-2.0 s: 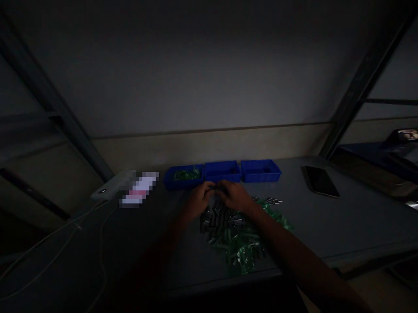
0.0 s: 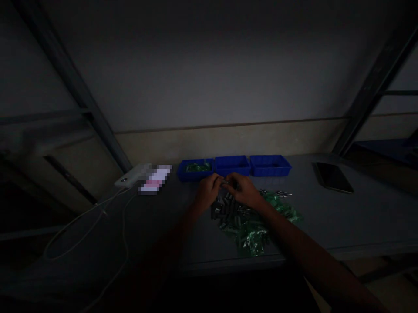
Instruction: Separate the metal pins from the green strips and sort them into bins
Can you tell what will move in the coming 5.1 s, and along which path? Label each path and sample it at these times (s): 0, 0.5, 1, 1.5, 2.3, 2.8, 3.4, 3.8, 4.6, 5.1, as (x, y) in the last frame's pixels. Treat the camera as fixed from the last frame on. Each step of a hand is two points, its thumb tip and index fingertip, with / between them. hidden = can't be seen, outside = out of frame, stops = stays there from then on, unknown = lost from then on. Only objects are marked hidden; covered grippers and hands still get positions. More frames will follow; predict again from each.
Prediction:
left hand: (220, 178)/(223, 183) (225, 181)/(228, 177) (223, 177)/(224, 183) (223, 178)/(225, 182) (223, 178)/(226, 183) (227, 195)/(229, 194) (212, 191)/(217, 191) (213, 197)/(216, 195) (220, 181)/(221, 173) (225, 181)/(226, 176)
right hand: (225, 185)/(225, 183) (230, 178)/(228, 186) (228, 180)/(227, 183) (227, 181)/(227, 177) (229, 183)/(227, 182) (248, 169)/(251, 168) (247, 167)/(251, 167) (247, 165)/(251, 166) (224, 188)/(221, 183) (227, 183)/(225, 185)

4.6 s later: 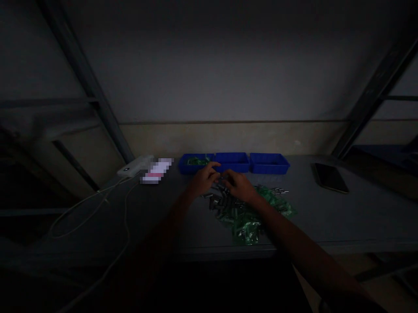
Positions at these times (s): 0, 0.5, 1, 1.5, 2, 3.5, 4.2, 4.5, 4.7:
small metal pin: (221, 177) (224, 173) (225, 173) (225, 172) (224, 172) (226, 172) (230, 174) (229, 175) (224, 178)
left hand: (219, 174)/(221, 167) (224, 175)/(225, 170) (222, 174)/(225, 173) (223, 174)/(224, 169) (222, 172)/(223, 175) (225, 175)/(225, 176) (224, 180)/(226, 175) (222, 178)/(220, 176) (220, 179)/(220, 180)
right hand: (223, 181)/(220, 177) (226, 177)/(224, 179) (225, 177)/(226, 174) (226, 175)/(227, 176) (226, 175)/(226, 175) (228, 172)/(227, 177) (241, 163)/(243, 161) (241, 163)/(242, 163) (233, 169)/(233, 168)

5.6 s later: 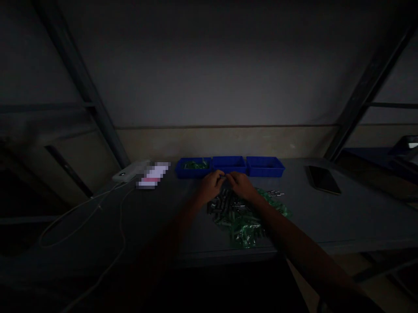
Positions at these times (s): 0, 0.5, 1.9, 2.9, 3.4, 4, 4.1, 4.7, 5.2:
left hand: (223, 179)/(225, 177) (221, 174)/(221, 182) (221, 174)/(223, 178) (221, 173)/(222, 179) (222, 174)/(224, 174) (223, 179)/(222, 183) (224, 183)/(223, 182) (233, 190)/(231, 180) (225, 185)/(227, 179)
right hand: (226, 175)/(226, 182) (224, 180)/(223, 178) (223, 177)/(224, 179) (225, 178)/(225, 178) (226, 175)/(226, 178) (232, 170)/(232, 175) (235, 168)/(236, 171) (241, 166)/(244, 166) (258, 177)/(259, 171)

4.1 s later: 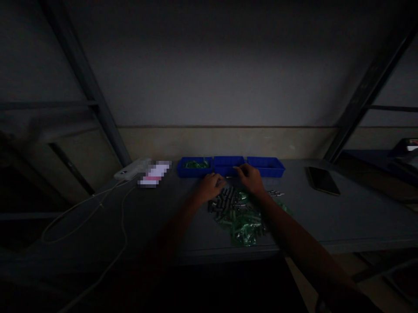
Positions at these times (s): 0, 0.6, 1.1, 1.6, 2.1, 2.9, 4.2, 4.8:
pile of metal pins and green strips: (243, 215) (243, 215) (243, 215) (242, 210) (242, 207) (237, 208) stops
left hand: (225, 182)/(224, 182) (234, 189)/(232, 180) (226, 184)/(228, 179) (219, 198)/(220, 186) (237, 216)/(235, 189) (232, 195)/(235, 189) (217, 168)/(217, 166) (218, 167)/(219, 163)
right hand: (236, 167)/(237, 171) (242, 165)/(244, 166) (259, 177)/(259, 171) (264, 227)/(258, 186) (249, 221)/(241, 187) (246, 217)/(233, 198) (223, 170)/(226, 175) (228, 169)/(228, 169)

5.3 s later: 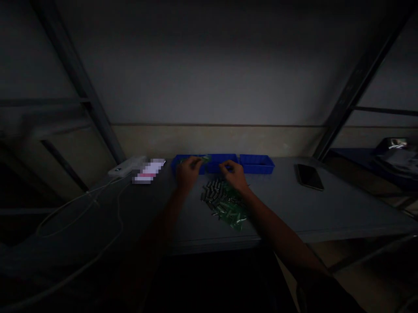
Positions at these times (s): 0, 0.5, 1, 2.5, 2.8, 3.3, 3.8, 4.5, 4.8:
green plastic strip: (203, 160) (189, 162) hidden hidden hidden hidden hidden hidden hidden
green plastic strip: hidden hidden hidden (249, 186) (226, 165) (225, 168) (228, 166) (227, 169) (226, 166)
left hand: (201, 161)/(201, 160) (186, 164)/(187, 164) (203, 170)/(200, 164) (245, 188)/(244, 188) (223, 163)/(226, 170) (221, 165)/(224, 162) (225, 165)/(225, 165) (226, 167)/(226, 168) (224, 165)/(225, 163)
right hand: (220, 165)/(220, 168) (227, 162)/(225, 167) (231, 194)/(226, 185) (238, 165)/(238, 170) (238, 158)/(234, 165) (228, 166)/(229, 165) (230, 164)/(233, 166) (227, 169)/(229, 170) (229, 167)/(230, 169)

